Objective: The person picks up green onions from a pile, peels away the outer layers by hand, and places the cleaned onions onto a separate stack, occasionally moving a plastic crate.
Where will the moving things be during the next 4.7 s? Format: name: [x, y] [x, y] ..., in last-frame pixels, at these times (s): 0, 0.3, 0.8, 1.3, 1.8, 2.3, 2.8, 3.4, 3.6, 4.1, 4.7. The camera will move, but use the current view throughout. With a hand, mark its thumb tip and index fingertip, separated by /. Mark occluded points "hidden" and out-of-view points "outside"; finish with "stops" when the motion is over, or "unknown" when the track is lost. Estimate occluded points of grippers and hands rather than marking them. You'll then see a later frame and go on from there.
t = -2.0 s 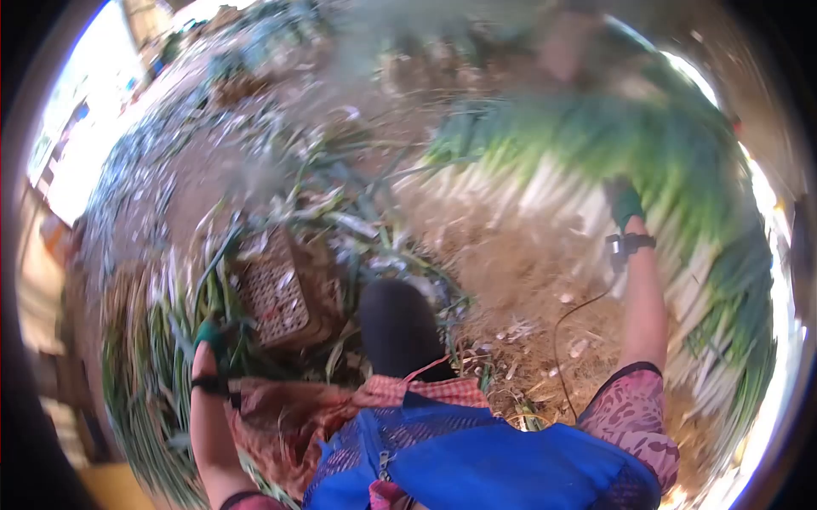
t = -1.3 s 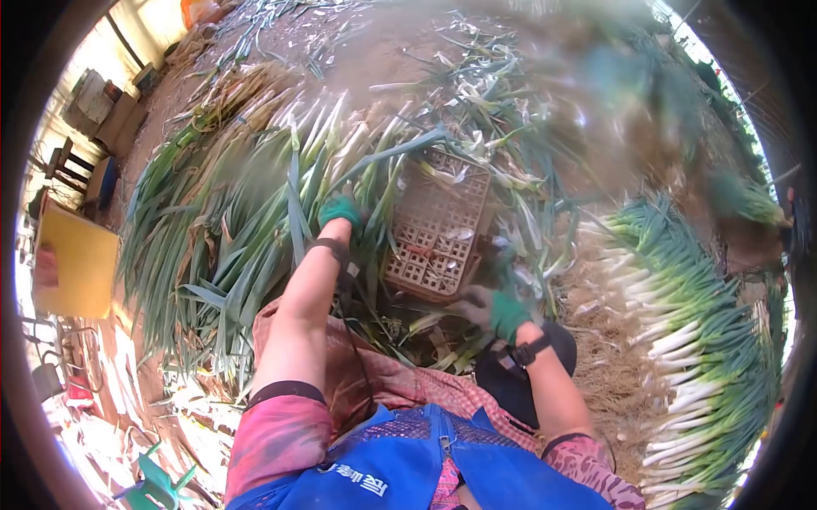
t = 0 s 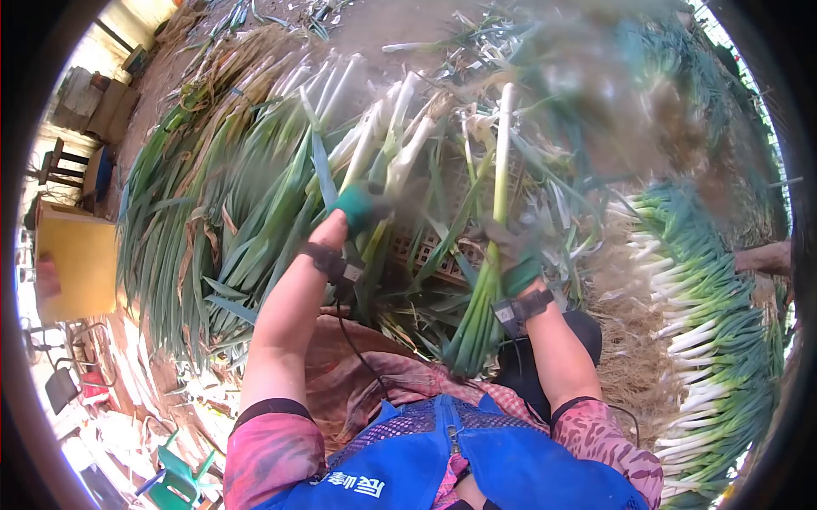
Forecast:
bunch of green onions: [495, 236] [514, 236] [531, 245] [496, 246] [528, 238] [466, 216] [503, 223] [536, 237] [508, 233] [454, 247] [459, 221]
left hand: [389, 193]/[385, 191] [329, 151]/[313, 141] [379, 173]/[372, 162] [483, 230]/[483, 205] [383, 199]/[373, 181] [424, 223]/[411, 220] [415, 199]/[403, 182] [425, 146]/[399, 124] [437, 210]/[426, 194] [464, 215]/[464, 211] [459, 211]/[456, 211]
right hand: [490, 220]/[483, 218] [508, 218]/[496, 221] [530, 213]/[517, 212] [494, 221]/[480, 217] [524, 220]/[515, 211] [460, 213]/[474, 209] [490, 209]/[495, 204] [528, 196]/[529, 203] [495, 215]/[499, 218] [433, 254]/[426, 238] [482, 215]/[485, 215]

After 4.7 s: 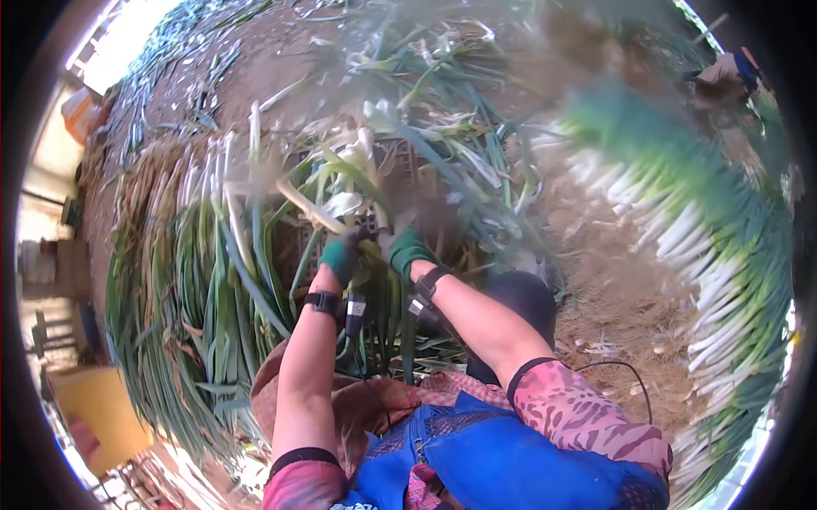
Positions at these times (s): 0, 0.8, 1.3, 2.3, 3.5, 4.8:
bunch of green onions: [365, 242] [370, 338] [331, 325] [369, 298] [322, 312] [301, 326]
left hand: [364, 233]/[364, 233] [398, 358]/[395, 346] [344, 333]/[348, 313] [372, 312]/[358, 287] [326, 296]/[323, 280] [303, 316]/[315, 303]
right hand: [377, 229]/[385, 226] [319, 230]/[326, 209] [403, 67]/[409, 32] [376, 188]/[374, 165] [298, 179]/[288, 146] [307, 87]/[315, 63]

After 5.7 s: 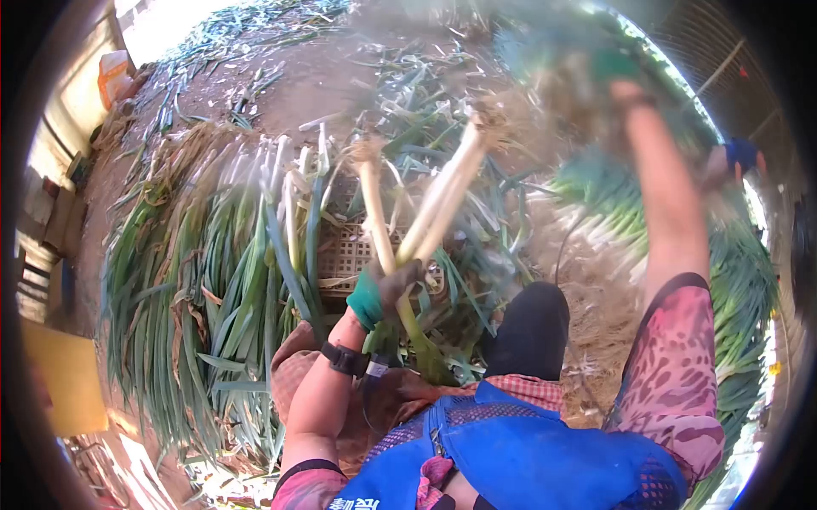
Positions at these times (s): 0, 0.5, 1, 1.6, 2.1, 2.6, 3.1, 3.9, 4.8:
bunch of green onions: [398, 278] [493, 306] [429, 268] [649, 309] [728, 406] hidden hidden hidden hidden
bunch of green onions: hidden hidden hidden hidden hidden hidden hidden [365, 232] [407, 229]
left hand: [418, 261]/[418, 258] [503, 282]/[502, 253] [445, 233]/[449, 226] [638, 298]/[659, 264] [577, 246]/[583, 220] [511, 301]/[510, 276] [257, 295]/[247, 289] [371, 243]/[362, 228] [408, 223]/[404, 210]
right hand: [553, 87]/[553, 80] [549, 251]/[550, 249] [646, 258]/[646, 244] [696, 269]/[698, 271] [719, 407]/[719, 409] [708, 396]/[710, 396] [624, 310]/[623, 290] [402, 242]/[396, 245] [402, 217]/[399, 221]

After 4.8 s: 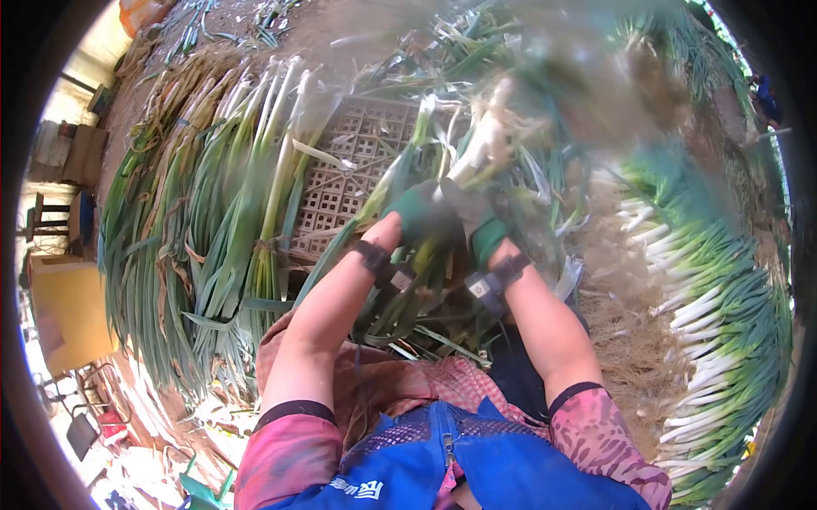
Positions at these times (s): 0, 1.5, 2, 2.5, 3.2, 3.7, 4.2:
bunch of green onions: [449, 210] [521, 202] [488, 195] [458, 193] [409, 189] [366, 177] [354, 172]
left hand: [452, 207]/[450, 184] [309, 107]/[305, 102] [309, 174]/[301, 165] [486, 175]/[484, 151] [426, 131]/[422, 122] [379, 101]/[384, 97] [376, 140]/[364, 142]
right hand: [446, 194]/[443, 194] [495, 192]/[497, 191] [473, 194]/[470, 197] [454, 200]/[457, 189] [489, 219]/[480, 202] [490, 181]/[487, 179] [420, 192]/[438, 194]

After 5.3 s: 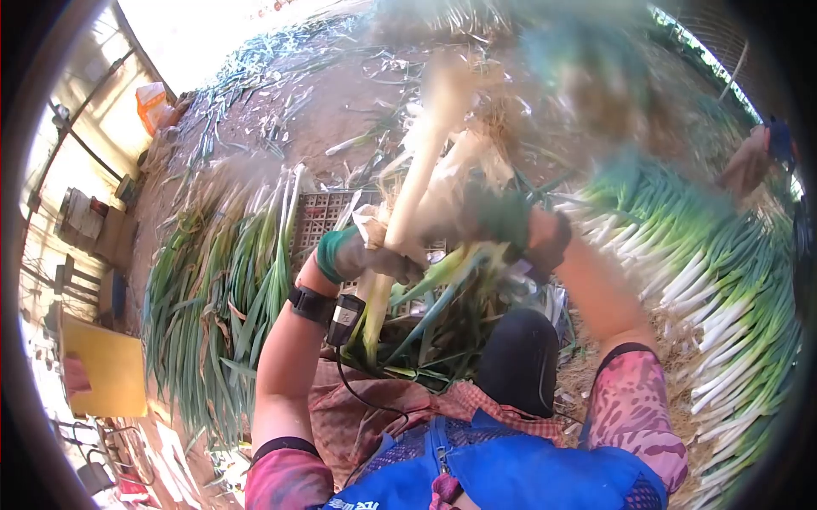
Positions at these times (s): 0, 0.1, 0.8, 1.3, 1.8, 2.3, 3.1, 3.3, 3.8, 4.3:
bunch of green onions: [393, 249] [389, 250] [412, 270] [394, 265] [341, 257] [354, 258] [351, 261] stops
heap of loose onion leaves and peels: hidden hidden [491, 230] [491, 230] [491, 230] [486, 215] [473, 202] [453, 165] [464, 156] [356, 197]
left hand: [404, 270]/[421, 244] [403, 271]/[410, 245] [431, 258]/[430, 233] [412, 263]/[411, 236] [351, 235]/[346, 234] [360, 241]/[359, 247] [355, 248]/[355, 252] stops
right hand: [462, 167]/[453, 157] [526, 117]/[519, 106] [412, 246]/[402, 241] [438, 179]/[435, 150] [569, 262]/[578, 257] [508, 266]/[514, 263] [460, 259]/[463, 255] [470, 231]/[472, 226] [506, 191]/[508, 186] [475, 310]/[471, 315]

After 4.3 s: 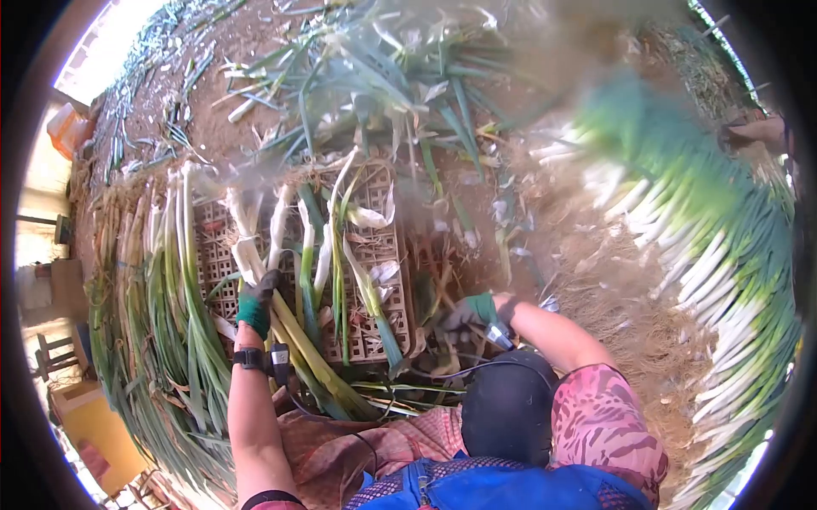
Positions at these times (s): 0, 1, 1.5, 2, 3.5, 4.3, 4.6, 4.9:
bunch of green onions: [268, 296] hidden hidden hidden outside outside outside outside
right hand: [451, 332]/[446, 334] [718, 335]/[723, 315] [674, 486]/[700, 448] unknown

